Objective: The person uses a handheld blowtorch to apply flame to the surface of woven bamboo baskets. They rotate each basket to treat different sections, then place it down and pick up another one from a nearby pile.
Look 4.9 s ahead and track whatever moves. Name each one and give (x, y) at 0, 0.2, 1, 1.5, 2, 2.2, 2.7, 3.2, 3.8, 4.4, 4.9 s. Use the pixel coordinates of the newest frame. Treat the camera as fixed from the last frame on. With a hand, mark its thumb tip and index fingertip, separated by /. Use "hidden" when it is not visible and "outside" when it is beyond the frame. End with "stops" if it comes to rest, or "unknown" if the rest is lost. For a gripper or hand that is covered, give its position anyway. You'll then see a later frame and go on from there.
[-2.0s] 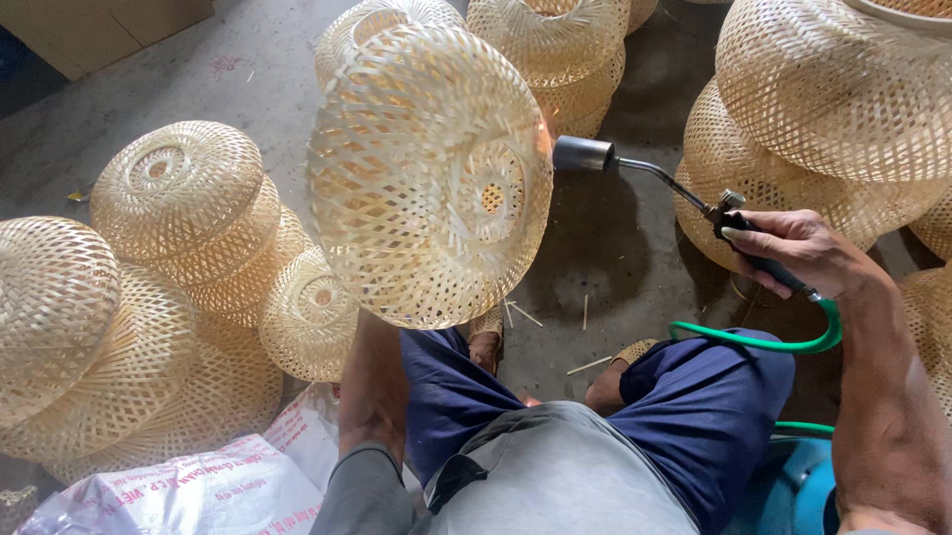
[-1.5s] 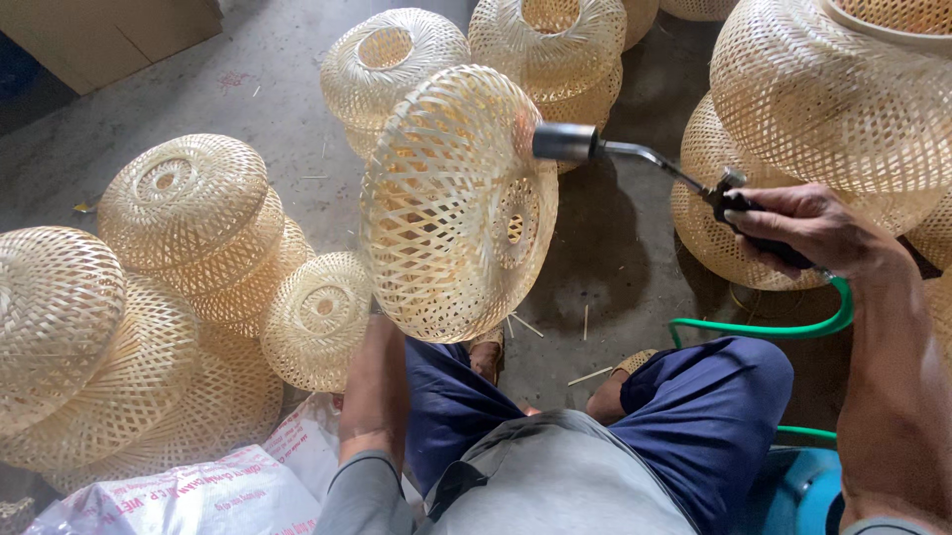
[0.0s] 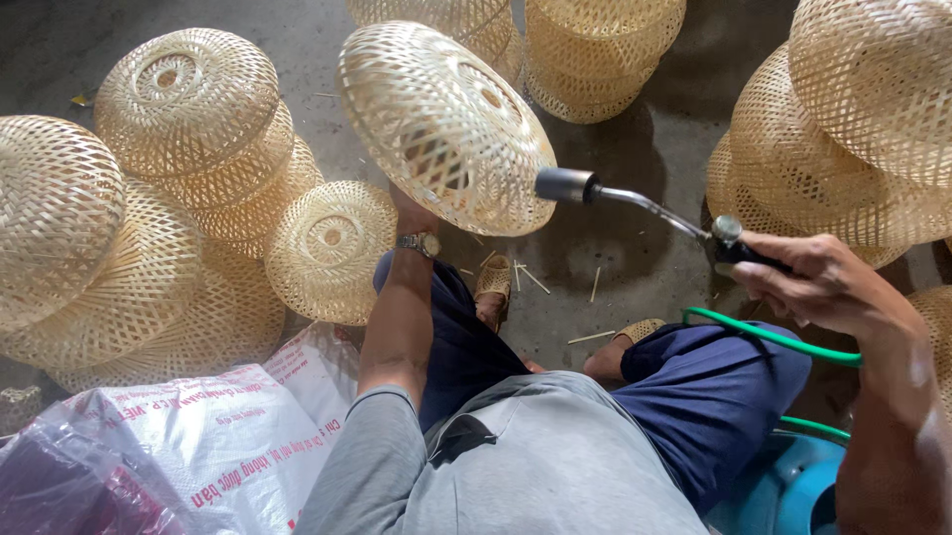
handheld blowtorch with green hose: (687, 226) (695, 224) (701, 153) (710, 195) (730, 156) (721, 178) (732, 172) (723, 111) (663, 198) (667, 143) (699, 131)
round woven bamboo basket: (446, 129) (441, 128) (459, 131) (420, 111) (419, 128) (418, 128) (420, 108) (482, 124) (410, 117) (327, 170) (300, 234)
left hand: (391, 157)/(415, 138) (389, 155)/(414, 135) (388, 144)/(418, 122) (380, 141)/(412, 117) (361, 166)/(387, 136) (355, 172)/(378, 140) (368, 134)/(396, 111) (416, 121)/(442, 105) (347, 120)/(364, 100) (345, 145)/(331, 160) (375, 227)/(342, 213)
right hand: (737, 273)/(725, 246) (740, 266)/(729, 244) (740, 200)/(724, 185) (745, 250)/(732, 252) (757, 214)/(747, 222) (755, 242)/(740, 240) (775, 217)/(761, 233) (778, 170)/(759, 180) (708, 235)/(697, 230) (705, 197)/(708, 211) (733, 193)/(744, 202)

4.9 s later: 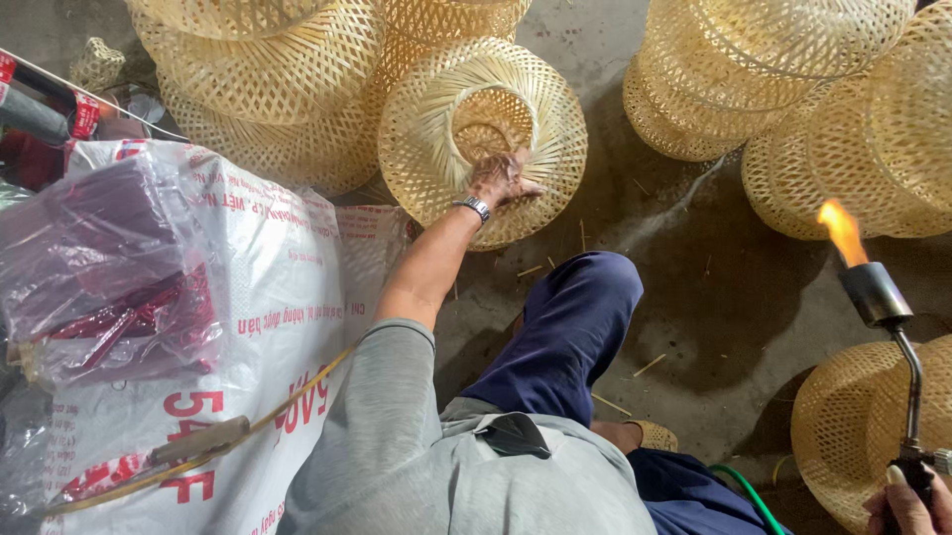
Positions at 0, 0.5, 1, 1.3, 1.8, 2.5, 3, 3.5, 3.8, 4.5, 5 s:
handheld blowtorch with green hose: (913, 389) (949, 383) outside outside outside outside outside outside outside (913, 324) outside
round woven bamboo basket: (482, 141) (488, 156) (493, 187) stops
round woven bamboo basket: (804, 44) (804, 44) (804, 44) (804, 44) (804, 44) (804, 44) (804, 44) (791, 35) (781, 49) (871, 89) (946, 163)
left hand: (543, 193)/(527, 155) (533, 212)/(518, 166) (564, 290)/(555, 262) (597, 346)/(600, 311) (600, 497)/(598, 483) (637, 465)/(626, 454) (706, 406)/(712, 391) (773, 110)/(791, 24) (764, 132)/(786, 44) (758, 218)/(829, 150) (756, 280)/(855, 228)
right hand: (890, 467)/(889, 482) (902, 459)/(890, 471) outside/(944, 507) outside outside (919, 401)/(907, 404) (936, 393)/(920, 398) (914, 368)/(904, 379) (898, 361)/(894, 373) (873, 380)/(906, 363) outside

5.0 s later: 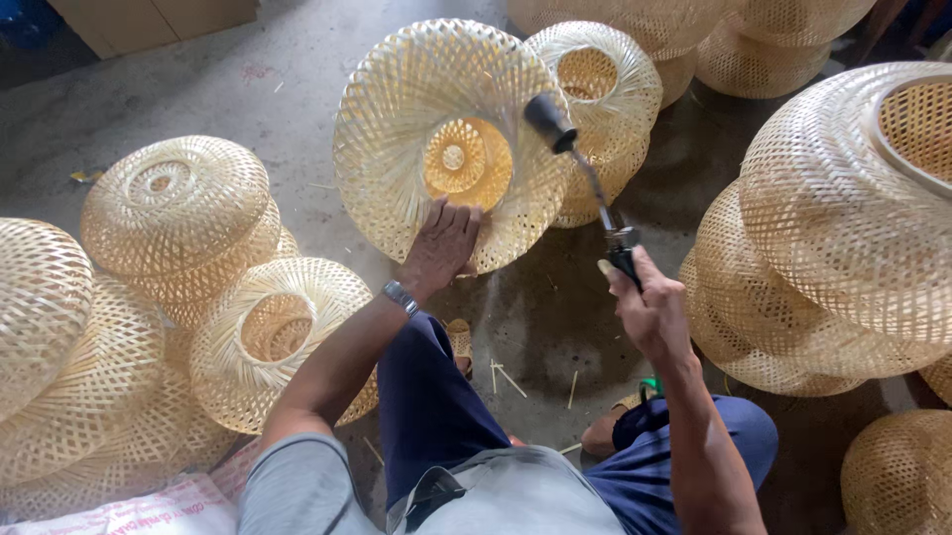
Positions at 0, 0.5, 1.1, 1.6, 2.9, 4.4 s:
handheld blowtorch with green hose: (602, 205) (711, 230) (649, 302) (666, 275) (615, 327) (639, 314)
round woven bamboo basket: (452, 149) (543, 237) (541, 362) (526, 315) (480, 266) (500, 273)
left hand: (473, 268)/(475, 203) (491, 367)/(516, 288) (528, 433)/(528, 390) (529, 298)/(527, 300) (466, 236)/(496, 238) (473, 249)/(506, 257)
right hand: (612, 271)/(621, 256) (711, 278)/(692, 281) (631, 363)/(644, 355) (668, 333)/(660, 350) (632, 372)/(639, 358) (645, 368)/(653, 357)

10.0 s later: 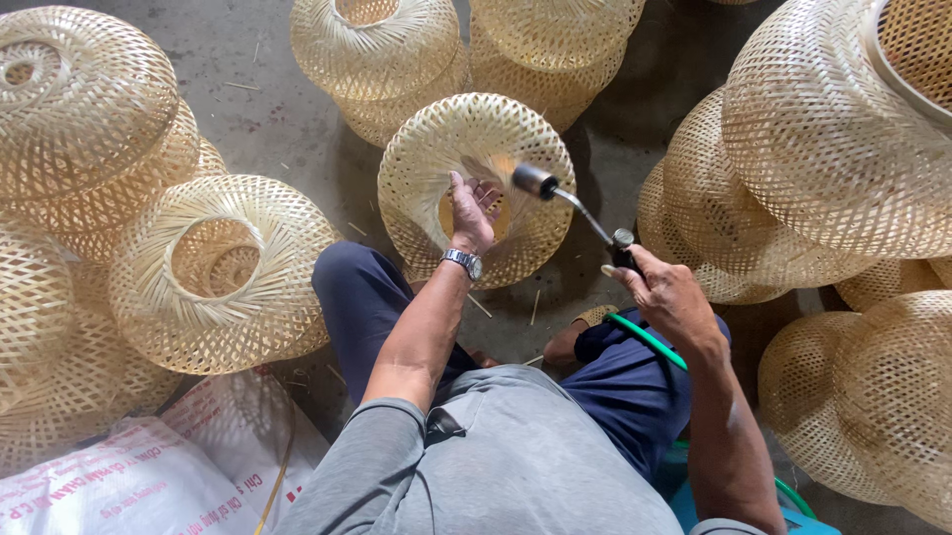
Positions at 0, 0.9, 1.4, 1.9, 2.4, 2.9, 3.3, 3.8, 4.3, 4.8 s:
handheld blowtorch with green hose: (595, 223) (625, 207) (606, 197) (602, 197) (570, 190) (669, 161) (665, 147) (733, 187) (717, 198) (689, 204)
round woven bamboo basket: (476, 190) (479, 197) (466, 193) (461, 164) (489, 142) (490, 135) (494, 134) (472, 85) (453, 74) (448, 75)
left hand: (452, 172)/(481, 173) (475, 177)/(482, 182) (506, 198)/(492, 197) (508, 210)/(502, 196) (512, 216)/(522, 203) (506, 221)/(506, 215) (487, 220)/(489, 216) (450, 169)/(472, 143) (448, 150)/(454, 116) (450, 130)/(450, 94)
right hand: (618, 266)/(624, 256) (637, 258)/(641, 256) (620, 250)/(624, 238) (627, 251)/(630, 234) (598, 246)/(603, 231) (680, 222)/(685, 202) (698, 220)/(697, 204) (764, 252)/(753, 248) (746, 258)/(737, 251) (727, 266)/(719, 249)

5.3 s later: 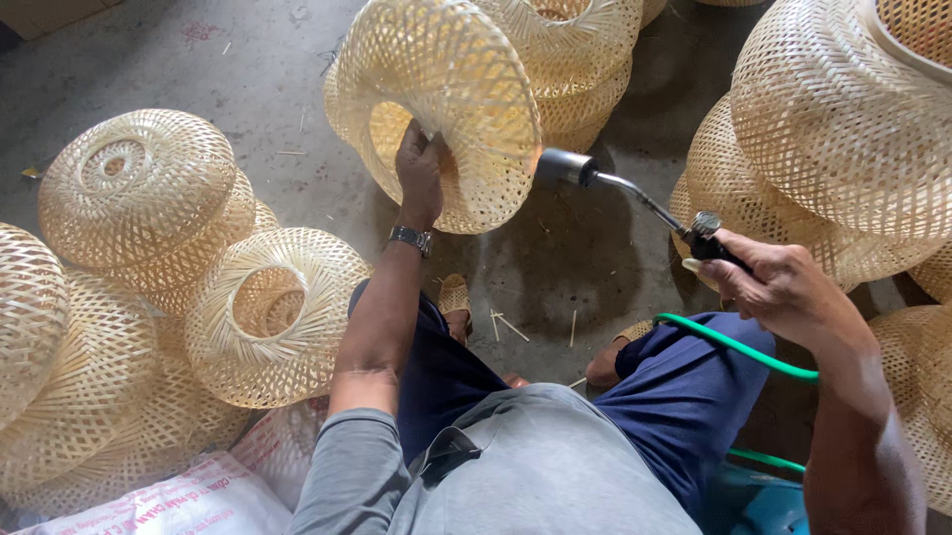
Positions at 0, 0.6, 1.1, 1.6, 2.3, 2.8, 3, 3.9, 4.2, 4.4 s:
handheld blowtorch with green hose: (666, 215) (656, 215) (655, 226) (678, 204) (741, 175) (767, 145) (761, 149) (707, 183) (685, 167) (690, 151)
round woven bamboo basket: (440, 113) (435, 132) (422, 122) (422, 130) (434, 128) (496, 178) (499, 182) (487, 160) (483, 169) (489, 181)
left hand: (438, 131)/(437, 113) (385, 143)/(402, 132) (370, 153)/(386, 132) (364, 178)/(380, 154) (381, 157)/(402, 139) (425, 167)/(443, 166) (439, 167)/(455, 167) (430, 169)/(449, 168) (426, 184)/(450, 178) (429, 192)/(454, 189)
right hand: (714, 263)/(706, 242) (702, 273)/(689, 262) (696, 274)/(683, 272) (712, 254)/(707, 276) (788, 213)/(775, 239) (818, 186)/(799, 208) (813, 188)/(801, 215) (754, 230)/(739, 235) (727, 212)/(715, 218) (733, 199)/(717, 202)

